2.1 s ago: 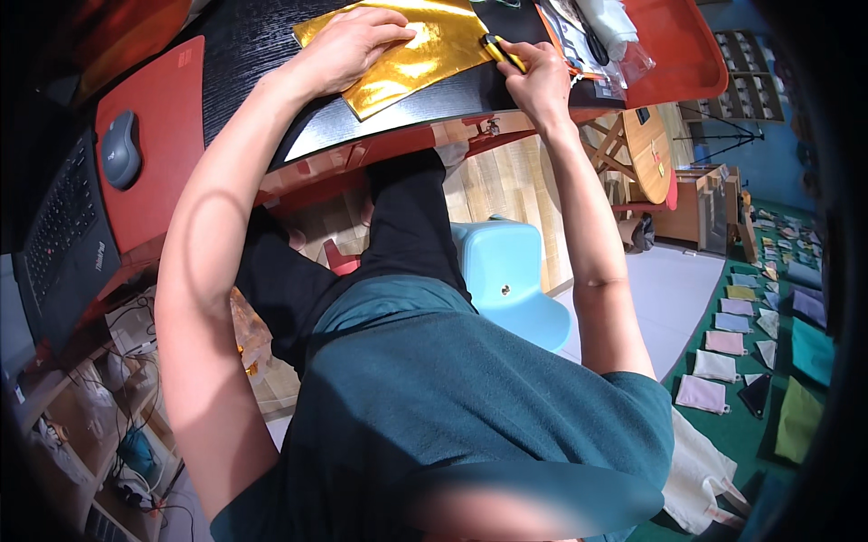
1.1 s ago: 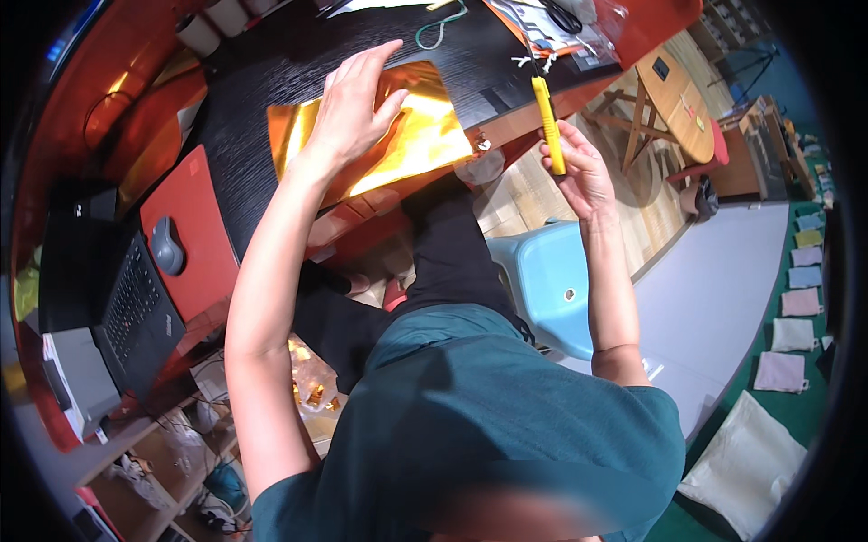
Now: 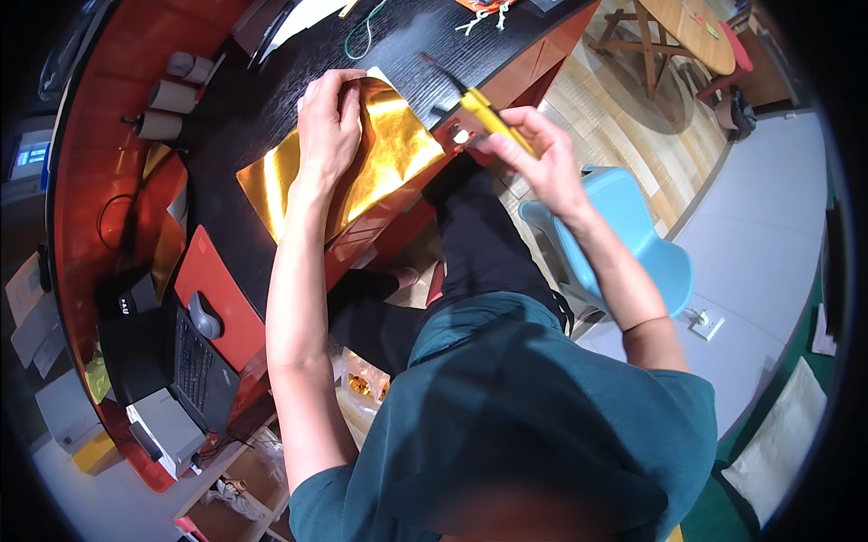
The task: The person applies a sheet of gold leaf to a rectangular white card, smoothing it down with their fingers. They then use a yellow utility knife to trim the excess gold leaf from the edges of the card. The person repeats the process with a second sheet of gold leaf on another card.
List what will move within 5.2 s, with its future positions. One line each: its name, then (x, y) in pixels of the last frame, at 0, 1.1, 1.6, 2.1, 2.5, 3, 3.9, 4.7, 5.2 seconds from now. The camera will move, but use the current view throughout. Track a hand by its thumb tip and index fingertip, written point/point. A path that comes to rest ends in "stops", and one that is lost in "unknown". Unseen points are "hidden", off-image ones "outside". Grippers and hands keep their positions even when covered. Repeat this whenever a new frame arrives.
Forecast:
yellow utility knife: (488, 118) (419, 43) (452, 118) (452, 122) (474, 81) (499, 135) (508, 80) (514, 85) (507, 93)
gold foil sheet with white back: (350, 163) (351, 156) (355, 156) (353, 162) (353, 158) (357, 150) (365, 116) (364, 122) (366, 125)
left hand: (357, 87)/(359, 75) (366, 84)/(363, 68) (363, 86)/(354, 76) (383, 90)/(382, 76) (350, 171)/(351, 152) (369, 170)/(370, 127) (412, 135)/(429, 92) (417, 137)/(430, 93) (410, 127)/(429, 91)
right hand: (489, 138)/(490, 122) (407, 33)/(397, 47) (450, 136)/(441, 135) (453, 136)/(441, 135) (485, 101)/(486, 71) (517, 147)/(494, 116) (515, 91)/(487, 69) (530, 97)/(505, 73) (520, 104)/(492, 82)

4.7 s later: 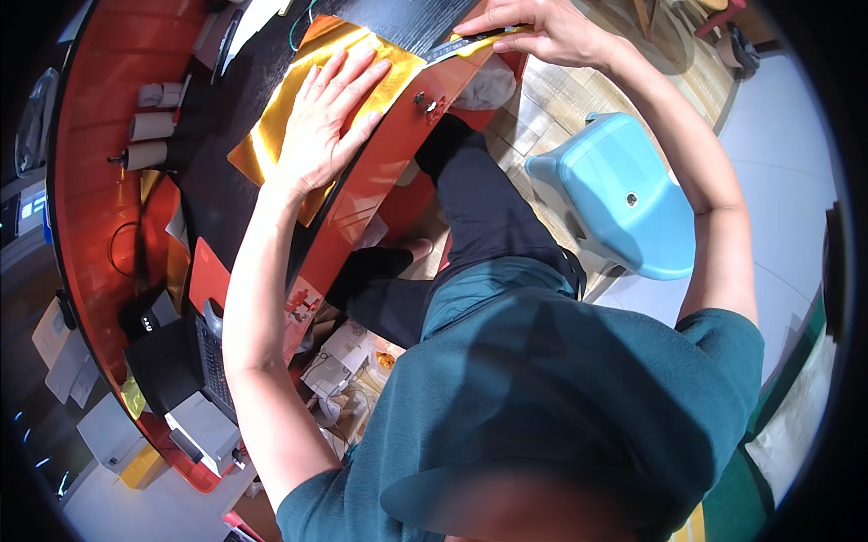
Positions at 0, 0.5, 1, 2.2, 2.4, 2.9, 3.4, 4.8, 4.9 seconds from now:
yellow utility knife: (475, 41) (468, 50) (468, 57) (445, 84) (445, 91) (416, 111) (418, 109) (426, 156) (448, 123)
left hand: (382, 114)/(389, 67) (373, 106)/(387, 65) (372, 104)/(390, 63) (370, 106)/(387, 56) (373, 106)/(391, 53) (370, 101)/(386, 51) (346, 91)/(346, 77) (336, 132)/(347, 100) (333, 128)/(340, 101)
right hand: (495, 50)/(462, 30) (485, 59)/(447, 42) (496, 67)/(462, 46) (469, 88)/(430, 71) (476, 92)/(437, 76) (436, 112)/(396, 97) (447, 106)/(404, 94) (463, 147)/(421, 138) (492, 122)/(452, 103)

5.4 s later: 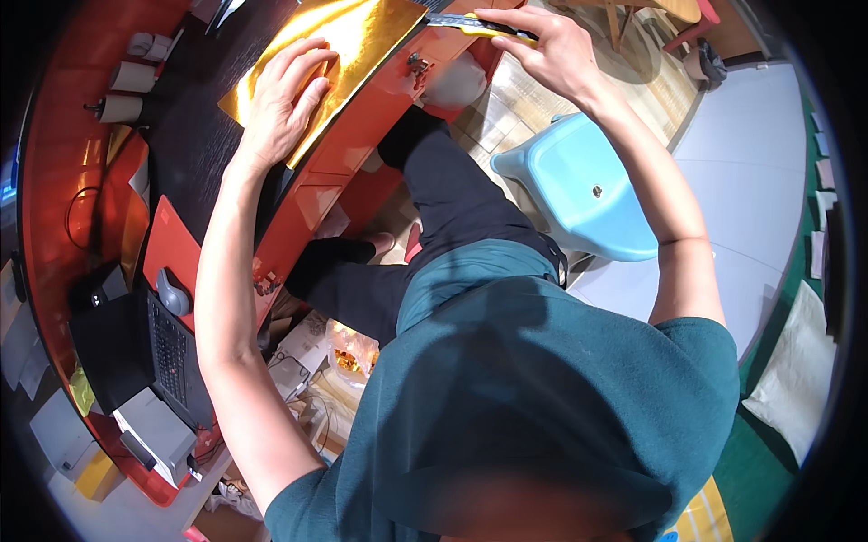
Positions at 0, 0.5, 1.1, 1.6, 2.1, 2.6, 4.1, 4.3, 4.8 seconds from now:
yellow utility knife: (481, 26) (386, 91) (380, 102) (376, 111) (357, 123) (355, 137) outside stops
gold foil sheet with white back: (328, 65) (316, 73) (324, 74) (330, 74) (332, 70) (335, 71) (314, 46) (306, 54) (129, 152)
left hand: (325, 79)/(334, 54) (330, 73)/(340, 50) (326, 80)/(340, 49) (330, 80)/(343, 48) (334, 77)/(345, 45) (338, 77)/(346, 47) (382, 77)/(341, 55) (348, 70)/(346, 56) (101, 191)/(106, 174)
right hand: (492, 51)/(486, 9) (404, 92)/(375, 75) (408, 101)/(370, 83) (404, 109)/(372, 93) (386, 118)/(352, 102) (394, 129)/(361, 117) outside outside (392, 37)/(378, 27)

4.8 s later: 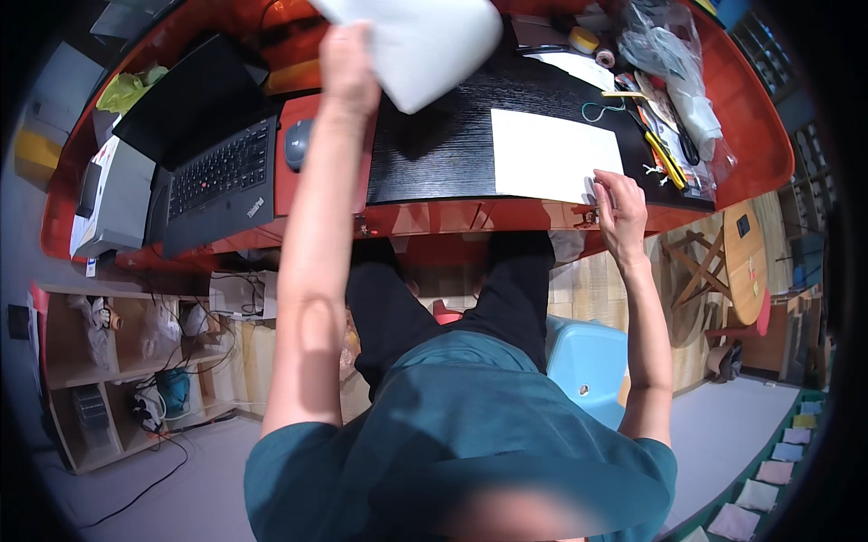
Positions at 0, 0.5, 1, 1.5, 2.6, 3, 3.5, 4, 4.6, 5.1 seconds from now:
gold foil sheet with white back: (418, 38) (329, 73) (344, 93) stops
left hand: (365, 23)/(377, 20) (293, 70)/(252, 71) (537, 154)/(536, 144) (534, 186)/(533, 161) (514, 152)/(505, 138) (513, 163)/(505, 126) (522, 165)/(506, 129) (518, 165)/(515, 139) (519, 163)/(515, 136) (519, 155)/(530, 133)
right hand: (599, 186)/(598, 173) (579, 197)/(585, 179) (565, 200)/(577, 176) (553, 207)/(550, 189) (589, 187)/(594, 174) (590, 196)/(592, 181) (590, 198)/(604, 177) (593, 201)/(601, 179) (589, 199)/(595, 180) (587, 198)/(593, 183)

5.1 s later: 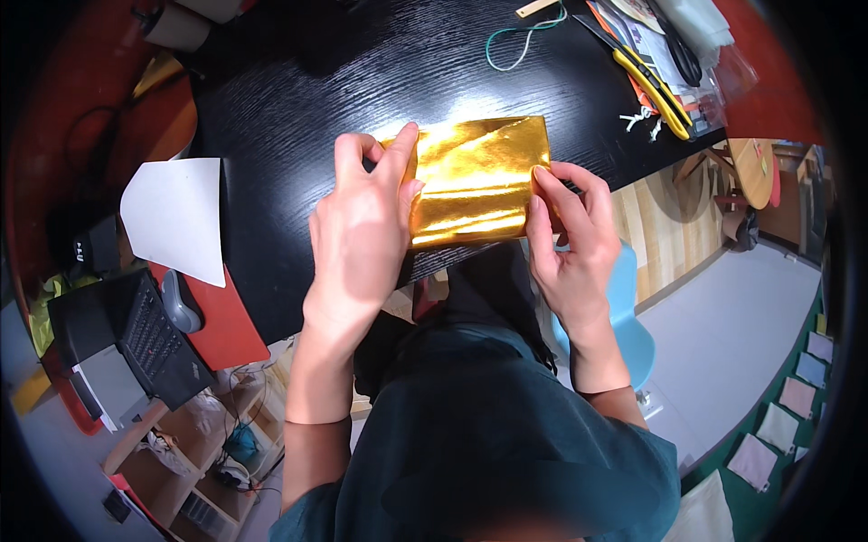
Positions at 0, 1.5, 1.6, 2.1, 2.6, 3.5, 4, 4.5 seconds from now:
gold foil sheet with white back: (472, 180) (489, 137) (486, 143) (458, 173) (499, 224) (475, 239) (466, 232) (439, 207)
left hand: (409, 180)/(412, 135) (426, 139)/(414, 120) (423, 140)/(414, 119) (440, 144)/(431, 119) (451, 168)/(435, 154) (362, 243)/(346, 217) (361, 229)/(355, 206) (342, 197)/(340, 182)
right hand: (534, 200)/(540, 176) (482, 162)/(489, 123) (478, 174)/(499, 103) (433, 158)/(416, 106) (455, 178)/(477, 140) (601, 112)/(584, 143) (564, 117)/(549, 136) (505, 111)/(497, 114)

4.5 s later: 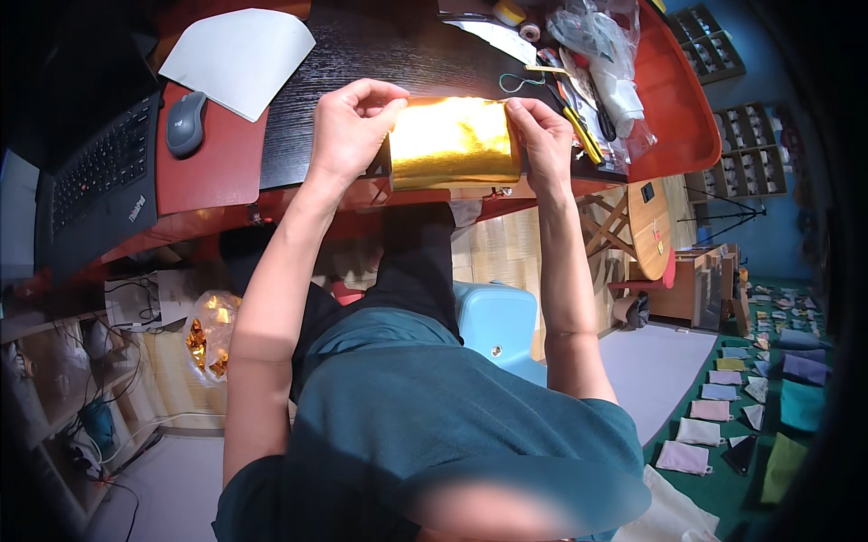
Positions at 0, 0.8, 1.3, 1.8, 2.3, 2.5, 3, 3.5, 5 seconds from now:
gold foil sheet with white back: (453, 141) (430, 121) (429, 127) (436, 116) (440, 124) (441, 123) (442, 120) (445, 118) (436, 116)
left hand: (403, 102)/(404, 95) (378, 86)/(383, 84) (397, 103)/(442, 100) (392, 108)/(437, 101) (391, 151)/(436, 101) (383, 158)/(436, 97) (417, 151)/(439, 90) (427, 140)/(439, 89) (371, 146)/(438, 86)
right hand: (512, 101)/(504, 104) (465, 87)/(468, 89) (461, 90)/(467, 94) (420, 142)/(425, 125) (404, 191)/(415, 141) (401, 189)/(418, 138) (480, 150)/(480, 135) (424, 154)/(483, 126) (468, 120)/(468, 117)

